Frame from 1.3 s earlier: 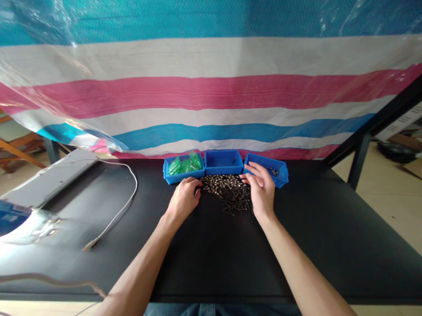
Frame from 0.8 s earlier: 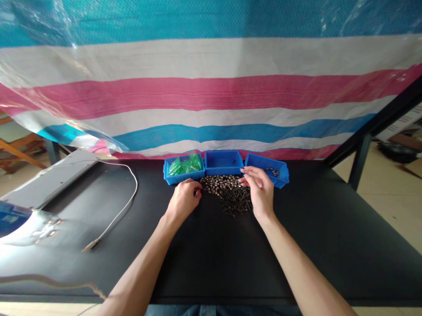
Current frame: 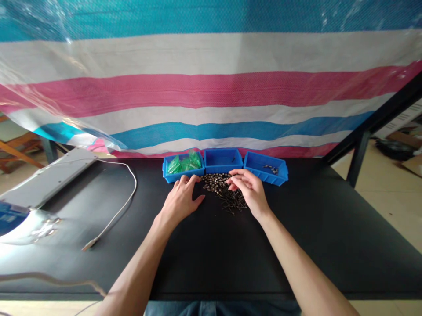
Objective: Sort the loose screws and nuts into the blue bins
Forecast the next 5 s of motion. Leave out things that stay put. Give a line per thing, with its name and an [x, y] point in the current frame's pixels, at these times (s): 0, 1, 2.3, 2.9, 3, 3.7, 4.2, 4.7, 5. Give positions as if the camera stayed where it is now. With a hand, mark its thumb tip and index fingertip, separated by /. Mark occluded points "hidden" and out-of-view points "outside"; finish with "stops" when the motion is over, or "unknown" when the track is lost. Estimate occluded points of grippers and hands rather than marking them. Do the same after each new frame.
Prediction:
pile of black screws and nuts: [224, 190] [224, 190] [224, 190] [224, 190] [224, 190] [226, 187] [223, 190] [215, 188] [222, 186]
left hand: [201, 194]/[200, 183] [207, 201]/[210, 203] [218, 189]/[213, 183] [205, 187]/[211, 183] [204, 188]/[209, 184] [216, 195]/[218, 198] [210, 193]/[212, 196] [204, 184]/[204, 185] [207, 182]/[203, 178]
right hand: [232, 177]/[230, 173] [232, 176]/[230, 176] [221, 192]/[217, 189] [254, 167]/[251, 163] [257, 167]/[258, 160] [228, 192]/[227, 174] [228, 221]/[222, 184] [212, 200]/[208, 180] [215, 185]/[209, 181]

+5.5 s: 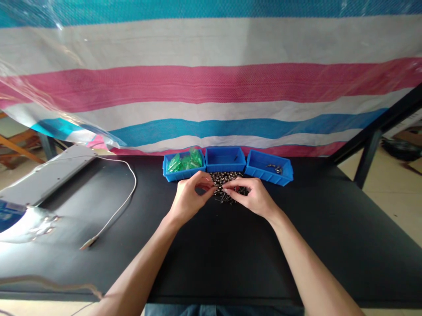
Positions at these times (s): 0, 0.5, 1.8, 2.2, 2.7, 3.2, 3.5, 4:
black screw: [220, 188] [223, 189] [227, 181] hidden hidden hidden hidden hidden
left hand: [216, 188]/[212, 182] [218, 195]/[217, 187] [220, 202]/[221, 199] [217, 200]/[219, 204] [220, 193]/[219, 192] [220, 197]/[222, 193] [217, 195]/[222, 195] [214, 192]/[217, 194]
right hand: [225, 190]/[220, 187] [226, 192]/[222, 189] [228, 185]/[226, 179] [234, 177]/[232, 165] [228, 188]/[225, 183] [226, 191]/[225, 188] [234, 179]/[237, 154] [234, 177]/[233, 168]

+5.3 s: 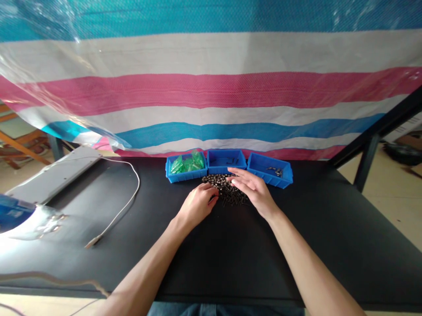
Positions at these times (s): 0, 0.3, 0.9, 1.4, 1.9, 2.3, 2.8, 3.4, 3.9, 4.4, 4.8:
left hand: [217, 196]/[219, 198] [218, 194]/[219, 198] [219, 195]/[223, 196] [219, 190]/[222, 192] [217, 183]/[218, 185] [221, 187]/[222, 187] [215, 195]/[218, 197] [215, 186]/[216, 189] [216, 197]/[217, 198] [226, 188]/[223, 191] [226, 188]/[225, 191]
right hand: [232, 181]/[229, 169] [233, 181]/[229, 172] [233, 182]/[229, 173] [234, 181]/[229, 174] [227, 191]/[225, 183] [231, 184]/[227, 184] [233, 181]/[232, 163] [241, 174]/[239, 173] [238, 177]/[235, 176] [227, 192]/[226, 187] [228, 192]/[226, 187]

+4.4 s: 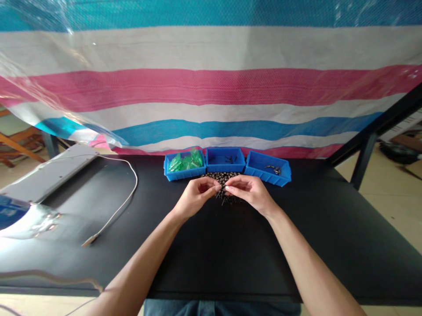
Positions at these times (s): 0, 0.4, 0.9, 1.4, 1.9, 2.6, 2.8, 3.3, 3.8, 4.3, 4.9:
left hand: [224, 186]/[221, 189] [224, 186]/[223, 189] [216, 195]/[219, 196] [215, 187]/[216, 188] [222, 192]/[220, 190] [217, 194]/[219, 195] [216, 192]/[218, 193] [220, 190]/[218, 189] [217, 196]/[219, 195] [216, 192]/[218, 193] [216, 190]/[218, 188]
right hand: [226, 190]/[225, 185] [226, 190]/[224, 185] [264, 165]/[267, 155] [235, 175]/[233, 172] [224, 188]/[224, 186] [235, 172]/[234, 164] [236, 172]/[235, 166] [223, 194]/[221, 190] [228, 176]/[231, 157] [230, 178]/[228, 170] [222, 193]/[221, 191]

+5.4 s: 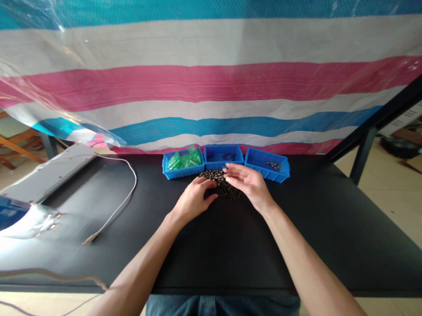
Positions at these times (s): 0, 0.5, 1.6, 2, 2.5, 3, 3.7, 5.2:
left hand: [216, 193]/[218, 187] [215, 191]/[217, 193] [220, 182]/[218, 187] [215, 190]/[217, 191] [216, 185]/[217, 185] [221, 186]/[216, 182] [221, 193]/[223, 196] [218, 177]/[213, 183]
right hand: [226, 179]/[224, 167] [229, 175]/[228, 162] [226, 183]/[224, 182] [232, 169]/[228, 158] [229, 175]/[225, 173] [223, 188]/[223, 185] [233, 175]/[232, 159] [220, 193]/[221, 183]

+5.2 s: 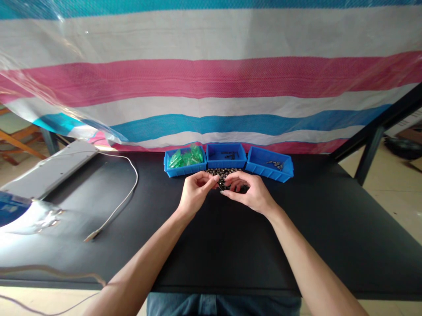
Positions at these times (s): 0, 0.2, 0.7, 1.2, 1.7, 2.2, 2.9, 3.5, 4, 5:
left hand: [221, 175]/[216, 182] [224, 177]/[218, 184] [218, 189]/[221, 188] [221, 191]/[224, 194] [218, 185]/[225, 185] [218, 184]/[218, 170] [218, 187]/[218, 179] [217, 182]/[215, 176] [220, 177]/[206, 171] [218, 188]/[220, 191]
right hand: [223, 192]/[224, 182] [222, 188]/[225, 186] [232, 175]/[232, 156] [234, 173]/[233, 162] [234, 173]/[233, 164] [227, 183]/[225, 177] [227, 182]/[224, 184] [228, 181]/[223, 181] [229, 181]/[224, 178] [237, 168]/[233, 164]

